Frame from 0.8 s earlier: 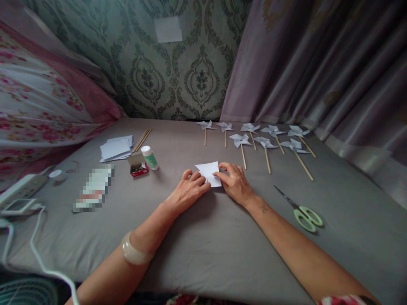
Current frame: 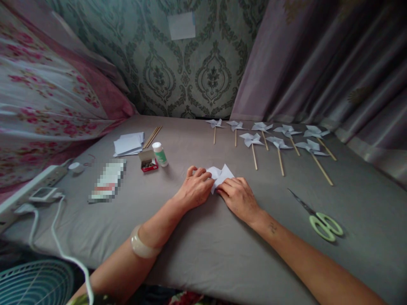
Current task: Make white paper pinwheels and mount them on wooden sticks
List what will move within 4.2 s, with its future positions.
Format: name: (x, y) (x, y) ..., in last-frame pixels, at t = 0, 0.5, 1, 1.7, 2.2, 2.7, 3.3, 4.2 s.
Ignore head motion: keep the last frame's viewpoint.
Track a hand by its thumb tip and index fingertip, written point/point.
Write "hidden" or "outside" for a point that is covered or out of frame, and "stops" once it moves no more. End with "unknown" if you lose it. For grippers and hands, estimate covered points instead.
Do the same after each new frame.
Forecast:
left hand: (210, 185)/(211, 186) (213, 186)/(215, 187) (213, 186)/(215, 187) (213, 186)/(215, 186) (213, 186)/(218, 182) stops
right hand: (216, 190)/(216, 192) (218, 188)/(218, 189) (220, 183)/(221, 186) (220, 179)/(220, 184) stops

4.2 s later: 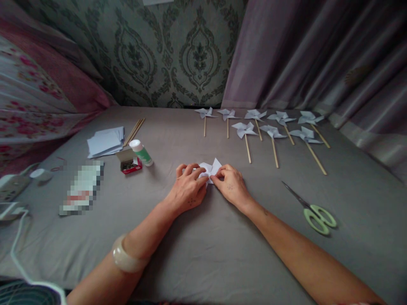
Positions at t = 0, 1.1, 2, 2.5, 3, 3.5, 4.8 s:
white paper pinwheel: (211, 172) (211, 173) (210, 172) (210, 173) (208, 174) (205, 175) (200, 174)
left hand: (205, 184)/(211, 182) (208, 188)/(211, 186) (208, 188)/(211, 186) (208, 185)/(210, 186) (193, 171)/(196, 172) (198, 175)/(198, 178) (185, 166)/(189, 166)

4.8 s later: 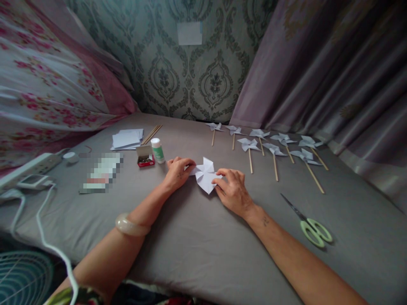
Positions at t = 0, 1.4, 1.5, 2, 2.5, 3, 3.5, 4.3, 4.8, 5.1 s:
left hand: (194, 166)/(196, 167) (200, 193)/(200, 198) (200, 193)/(200, 198) (201, 192)/(203, 195) (201, 192)/(205, 192) (201, 193)/(205, 191) (200, 193)/(205, 191) (200, 192)/(204, 192) (204, 185)/(203, 192) (192, 163)/(194, 165)
right hand: (217, 184)/(212, 183) (211, 183)/(212, 186) (211, 182)/(212, 185) (209, 179)/(210, 182) (209, 179)/(209, 182) (209, 179)/(209, 182) (210, 179)/(210, 182) (208, 179)/(203, 180) (209, 181)/(204, 184) (209, 177)/(205, 181)

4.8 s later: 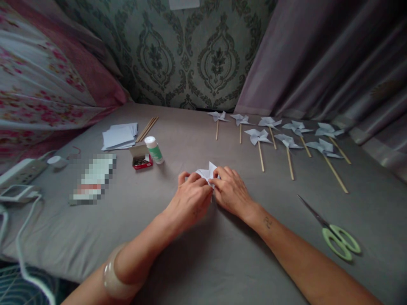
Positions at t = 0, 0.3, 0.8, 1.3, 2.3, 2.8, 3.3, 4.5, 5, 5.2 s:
white paper pinwheel: (209, 176) (204, 184) (206, 185) (213, 191) (212, 185) (214, 180) (214, 179) (206, 174) (199, 167) (194, 165)
left hand: (210, 191)/(209, 197) (195, 166)/(197, 168) (191, 166)/(194, 167) (193, 170)/(195, 169) (206, 185)/(207, 186) (207, 186)/(209, 185) (209, 186)/(211, 188) (207, 188)/(209, 191) (206, 187)/(220, 176) (208, 189)/(218, 183)
right hand: (215, 183)/(210, 186) (215, 179)/(210, 183) (216, 178)/(209, 181) (226, 176)/(213, 176) (214, 183)/(215, 186) (214, 182)/(214, 183) (213, 182)/(213, 183) (214, 185)/(209, 184) (215, 185)/(214, 188) (215, 186)/(214, 190)

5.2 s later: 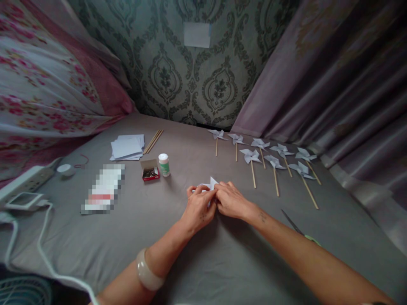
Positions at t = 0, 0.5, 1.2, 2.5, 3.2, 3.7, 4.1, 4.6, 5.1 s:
white paper pinwheel: (212, 186) (211, 196) (223, 206) stops
left hand: (212, 202)/(220, 197) (194, 184)/(200, 181) (200, 189)/(201, 187) (141, 174)/(139, 172) (144, 177)/(148, 174) (147, 176)/(151, 175) (148, 176)/(151, 177) (148, 174)/(151, 176) (152, 174)/(151, 177)
right hand: (217, 199)/(216, 203) (219, 195)/(211, 197) (238, 196)/(231, 191) (245, 198)/(242, 195) (243, 199)/(240, 196) stops

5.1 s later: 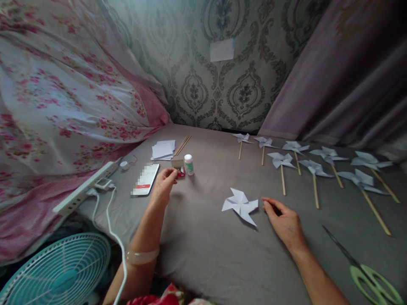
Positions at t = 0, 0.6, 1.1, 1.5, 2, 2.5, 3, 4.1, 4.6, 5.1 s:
white paper pinwheel: (240, 206) (240, 206) (240, 206) (240, 206) (240, 206) (245, 204) (245, 196) (233, 181) stops
small metal pin: (177, 171) (237, 210) (249, 223) (249, 222) (256, 213) (257, 208) (257, 203) (234, 184) stops
left hand: (179, 170)/(179, 173) (240, 209)/(236, 212) (257, 223)/(248, 229) (257, 221)/(248, 228) (229, 190)/(228, 192) (232, 202)/(231, 196) (237, 194)/(234, 194) (227, 176)/(226, 178) (232, 182)/(230, 178) (231, 182)/(230, 179)
right hand: (265, 202)/(262, 200) (259, 206)/(254, 206) (249, 226)/(247, 223) (248, 224)/(249, 224) (257, 212)/(257, 212) (258, 209)/(256, 208) (259, 204)/(258, 204) (238, 185)/(235, 185) stops

